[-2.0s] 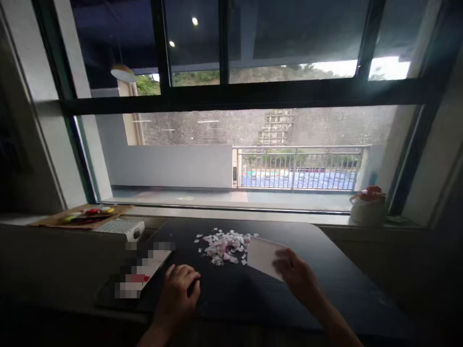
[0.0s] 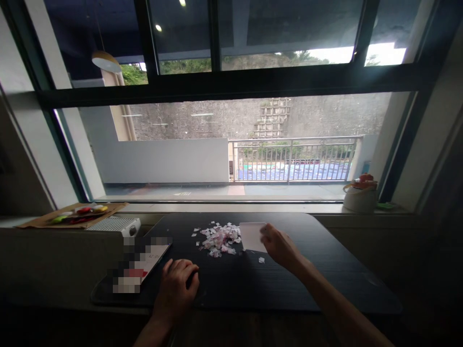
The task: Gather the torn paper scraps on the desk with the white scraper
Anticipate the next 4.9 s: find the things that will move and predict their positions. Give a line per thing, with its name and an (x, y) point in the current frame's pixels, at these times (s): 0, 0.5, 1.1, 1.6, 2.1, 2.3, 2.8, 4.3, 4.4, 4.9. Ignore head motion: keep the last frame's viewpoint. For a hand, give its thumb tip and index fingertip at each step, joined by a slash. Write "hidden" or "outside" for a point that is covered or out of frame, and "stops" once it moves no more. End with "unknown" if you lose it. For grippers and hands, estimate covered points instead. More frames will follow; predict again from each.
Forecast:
white scraper: (254, 236) (296, 258) (289, 248) (292, 271) (305, 282) (301, 278) (256, 250) (255, 261) (250, 267) (244, 283)
left hand: (196, 274)/(200, 271) (196, 274)/(199, 270) (195, 274)/(197, 270) (196, 274)/(198, 270) (196, 273)/(197, 269) (196, 274)/(198, 270) (196, 274)/(200, 272) (180, 312)/(192, 300) (180, 311)/(192, 297) (169, 324)/(193, 295)
right hand: (265, 237)/(261, 236) (307, 254)/(306, 255) (298, 249)/(297, 246) (303, 274)/(297, 267) (316, 285)/(308, 274) (312, 280)/(308, 272) (264, 249)/(264, 246) (262, 260)/(261, 255) (259, 267)/(257, 263) (252, 280)/(248, 275)

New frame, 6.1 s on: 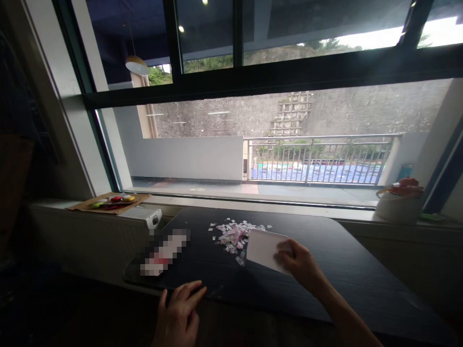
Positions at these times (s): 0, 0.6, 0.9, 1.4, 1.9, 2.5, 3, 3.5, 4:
white scraper: (268, 251) (267, 249) (262, 264) (253, 275) (268, 246) (258, 243) (253, 244) (266, 250) (241, 266)
right hand: (277, 252)/(276, 251) (277, 251)/(276, 249) (272, 266)/(269, 262) (263, 275)/(258, 269) (276, 249)/(275, 247) (266, 244)/(266, 244) (261, 246)/(262, 245) (274, 251)/(273, 248) (252, 267)/(247, 262)

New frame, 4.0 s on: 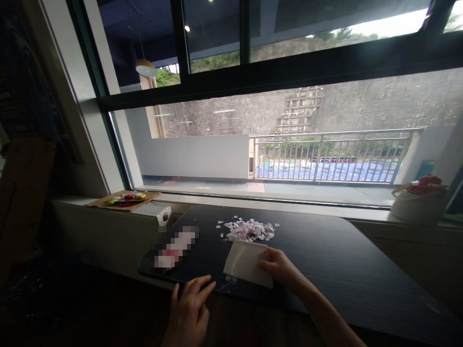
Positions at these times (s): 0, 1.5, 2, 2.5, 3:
white scraper: (249, 263) (258, 269) (251, 271) (254, 273) (268, 240)
right hand: (260, 264)/(255, 259) (269, 272)/(265, 268) (264, 274)/(261, 268) (264, 271)/(263, 268) (278, 243)/(273, 241)

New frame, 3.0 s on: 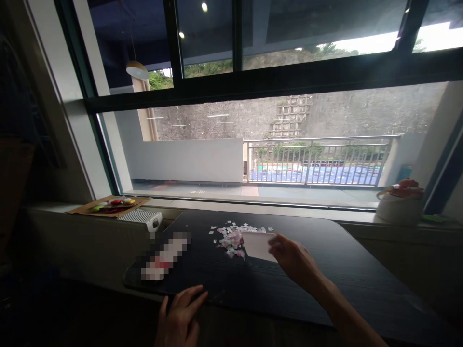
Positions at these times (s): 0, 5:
white scraper: (261, 246) (269, 266)
pile of torn paper scraps: (235, 238) (246, 243)
right hand: (271, 249)/(266, 247) (289, 261)/(279, 265)

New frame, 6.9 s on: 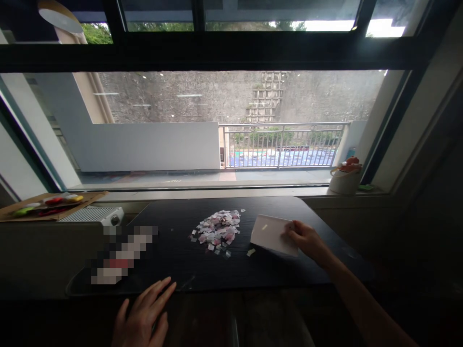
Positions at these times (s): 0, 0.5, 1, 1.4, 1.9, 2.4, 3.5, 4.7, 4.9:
white scraper: (275, 235) (271, 256) (279, 265) (255, 243) (250, 248) (239, 266) (247, 246) (248, 247) (246, 255)
left hand: (157, 312)/(176, 285) (156, 312)/(174, 284) (157, 310)/(175, 284) (157, 314)/(179, 284) (156, 315)/(179, 284) (156, 316)/(180, 284) (156, 317)/(180, 285) (159, 313)/(179, 287) (163, 292)/(177, 280)
right hand: (286, 230)/(285, 231) (281, 250)/(280, 250) (288, 253)/(286, 252) (265, 238)/(266, 240) (261, 241)/(261, 242) (249, 259)/(250, 258) (259, 237)/(259, 240) (257, 241)/(257, 242) (259, 244)/(258, 245)

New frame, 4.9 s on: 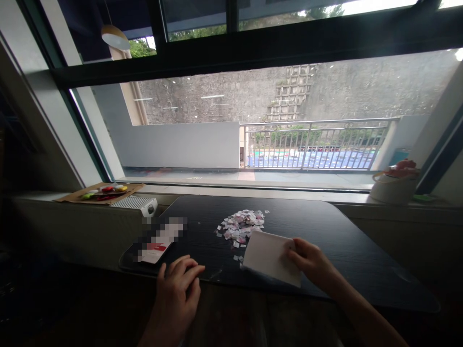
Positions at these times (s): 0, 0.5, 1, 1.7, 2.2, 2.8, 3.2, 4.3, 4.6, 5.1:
white scraper: (272, 257) (266, 259) (260, 272) (263, 249) (248, 262) (260, 240) (267, 243) (271, 239) (275, 245) (259, 247)
left hand: (192, 279)/(204, 270) (203, 245)/(208, 241) stops
right hand: (287, 248)/(285, 249) (277, 254)/(276, 254) (271, 263)/(269, 262) (274, 244)/(274, 246) (258, 254)/(258, 253) (272, 239)/(271, 238) (278, 240)/(276, 240) (281, 237)/(280, 236) (285, 240)/(283, 241) (272, 242)/(272, 243)

